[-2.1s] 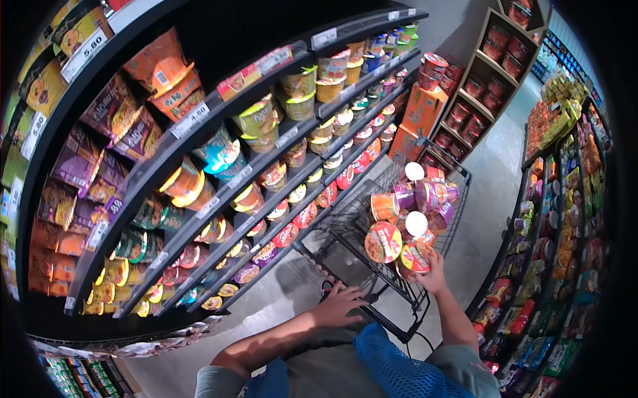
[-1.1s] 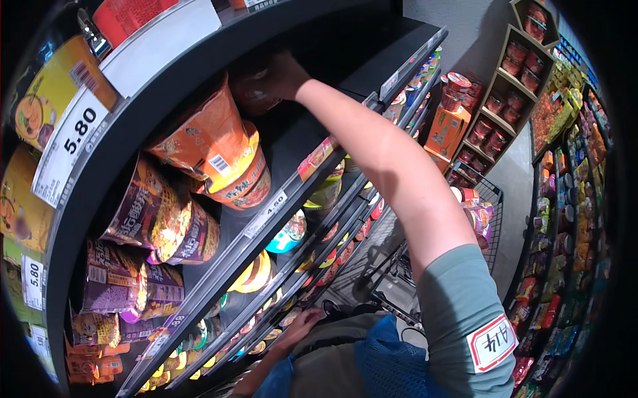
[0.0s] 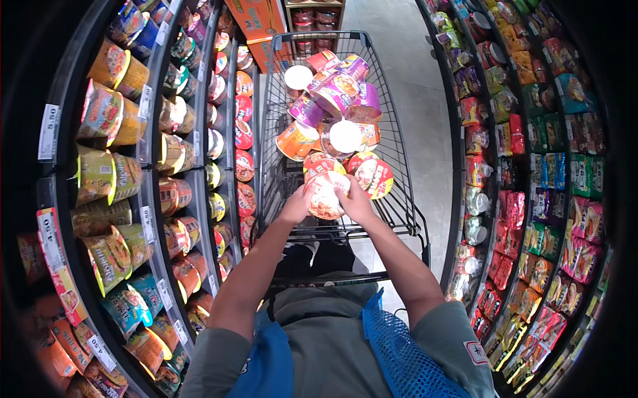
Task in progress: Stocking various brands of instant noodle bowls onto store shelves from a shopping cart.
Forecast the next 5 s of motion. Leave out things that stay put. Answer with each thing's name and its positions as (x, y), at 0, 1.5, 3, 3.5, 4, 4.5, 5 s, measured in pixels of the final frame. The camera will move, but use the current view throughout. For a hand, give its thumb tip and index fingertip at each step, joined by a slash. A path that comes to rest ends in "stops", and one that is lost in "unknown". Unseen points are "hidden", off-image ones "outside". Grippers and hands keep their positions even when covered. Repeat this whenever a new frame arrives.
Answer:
red instant noodle bowl: (326, 194) (34, 261) hidden hidden hidden hidden hidden
red instant noodle bowl: (321, 165) hidden (326, 177) (242, 195) (35, 284) (39, 267) (45, 275)
left hand: (312, 185)/(312, 182) (133, 366)/(123, 344) (314, 177)/(314, 173) (213, 220)/(225, 194) (64, 314)/(47, 300) (52, 286)/(48, 279) (66, 312)/(54, 305)

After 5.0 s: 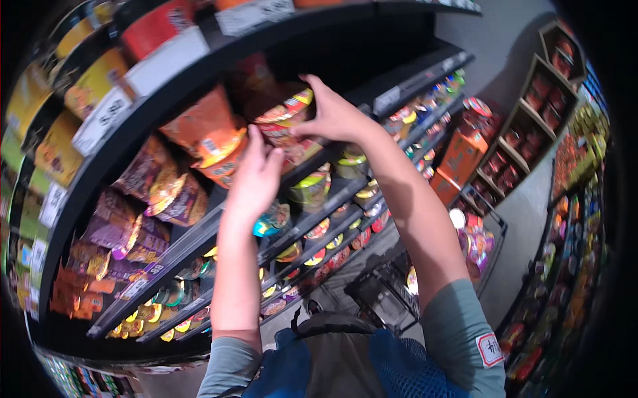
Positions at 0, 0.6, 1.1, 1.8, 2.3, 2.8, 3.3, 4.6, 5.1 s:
red instant noodle bowl: (453, 298) (453, 298) (436, 302) (416, 237) (302, 98) (278, 77) (291, 77) (268, 75) (268, 75)
left hand: (277, 149)/(248, 128) (437, 253)/(437, 243) (431, 298)/(428, 293) (388, 243)/(395, 244) (281, 132)/(274, 109) (252, 95)/(259, 96) (262, 103)/(250, 81) (393, 262)/(395, 257) (402, 269)/(397, 260)
right hand: (291, 130)/(303, 75) (476, 252)/(494, 240) (437, 308)/(454, 307) (419, 268)/(434, 236) (320, 117)/(343, 54) (291, 63)/(306, 29) (314, 63)/(324, 29) (465, 271)/(474, 265) (421, 286)/(430, 285)

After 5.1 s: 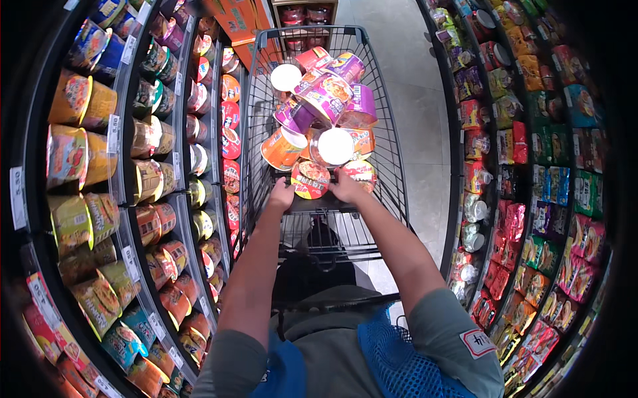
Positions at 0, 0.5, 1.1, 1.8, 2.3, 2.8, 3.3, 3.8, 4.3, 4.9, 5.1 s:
red instant noodle bowl: (310, 179) (308, 184) (306, 188) (135, 284) hidden hidden (21, 241) stops
red instant noodle bowl: (360, 175) (360, 175) (360, 175) (360, 175) (360, 175) (360, 175) (360, 175) (360, 175) (346, 155) (336, 158) (363, 158)
black wire shopping cart: (321, 164) (321, 164) (321, 164) (321, 164) (321, 164) (321, 164) (321, 164) (321, 164) (328, 129) (317, 125) (330, 126)
left hand: (290, 184)/(278, 177) (298, 183)/(293, 178) (294, 188)/(286, 177) (132, 290)/(126, 261) (108, 390)/(90, 361) (150, 354)/(141, 340) (153, 346)/(146, 332) (219, 252)/(218, 233) (336, 163)/(321, 156) (328, 161)/(326, 158) (352, 157)/(356, 155)
right hand: (324, 185)/(335, 170) (320, 190)/(329, 179) (317, 198)/(325, 187) (206, 315)/(133, 235) unknown

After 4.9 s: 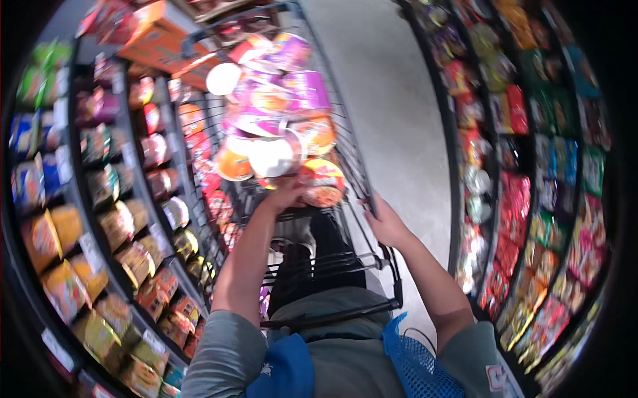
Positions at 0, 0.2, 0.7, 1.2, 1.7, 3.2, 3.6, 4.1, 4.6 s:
red instant noodle bowl: (321, 183) (348, 186) (231, 269) outside (73, 383) (73, 368) stops
black wire shopping cart: (284, 174) (304, 166) (165, 297) (165, 297) (165, 297) (165, 297) (176, 217) (186, 199) (188, 172)
left hand: (313, 189)/(311, 180) (334, 189)/(341, 181) (220, 279)/(230, 253) (152, 396)/(141, 367) (182, 384)/(173, 366) (203, 307)/(198, 297) (223, 284)/(213, 270) (235, 260)/(227, 247) (234, 269)/(230, 255)
right hand: (368, 211)/(367, 192) (393, 206)/(393, 183) (285, 219)/(270, 161) outside unknown

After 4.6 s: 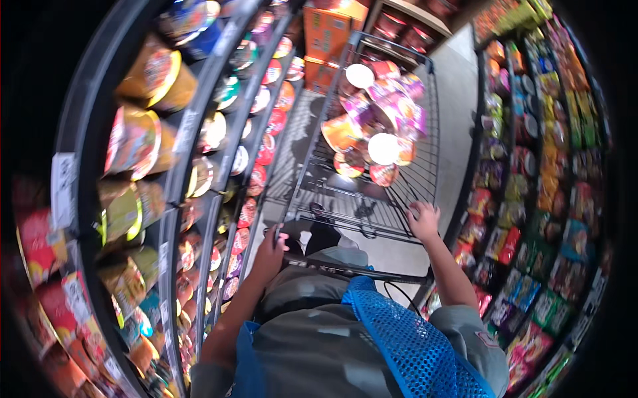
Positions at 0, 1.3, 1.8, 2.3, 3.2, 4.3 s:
black wire shopping cart: (367, 159) (318, 168) (355, 156) (370, 156) (370, 160) (366, 156)
purple noodle cup with white base: (383, 148) (400, 158) (393, 159) (386, 158) (377, 129) (372, 127)
left hand: (282, 239)/(280, 226) (288, 258)/(288, 242) (280, 256)/(278, 245) (276, 256)/(274, 245) (276, 251)/(274, 239) (288, 244)/(279, 225)
right hand: (409, 212)/(413, 206) (385, 173)/(409, 175) (387, 167)/(397, 167) (380, 166)/(395, 165) (381, 142)/(395, 135) (385, 210)/(388, 205)

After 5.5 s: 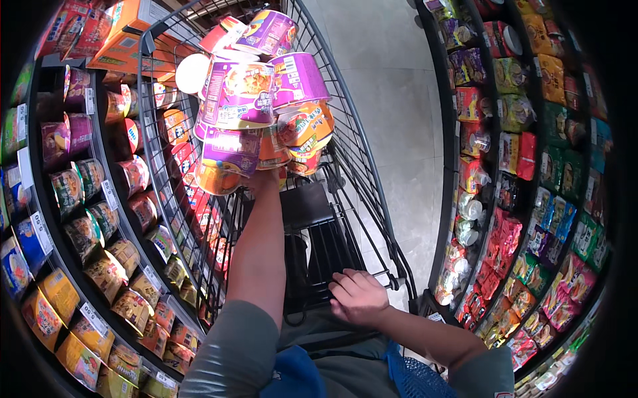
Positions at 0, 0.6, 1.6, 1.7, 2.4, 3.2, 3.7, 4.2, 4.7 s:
black wire shopping cart: (274, 169) (276, 178) (278, 192) stops
orange noodle cup: (217, 177) (217, 177) (248, 157) (219, 167) (219, 169) (209, 174) stops
dark plastic cart seat flap: (304, 206) (304, 206) (314, 200) (296, 203) (290, 208) (283, 204) (287, 215) (288, 212) (285, 197)
left hand: (280, 159)/(243, 163) (276, 155)/(247, 164) (251, 159)/(265, 160) (248, 159)/(264, 159) (255, 167)/(253, 169) (259, 191)/(249, 187) (253, 227)/(246, 210) (249, 229)/(239, 203) (250, 197)/(231, 180)
right hand: (335, 301)/(333, 286) (332, 302)/(331, 287) (297, 239)/(304, 215) (291, 223)/(302, 199) (288, 200)/(297, 183) (288, 192)/(296, 174) (272, 190)/(274, 183) (266, 191)/(276, 189) (287, 160)/(294, 159)

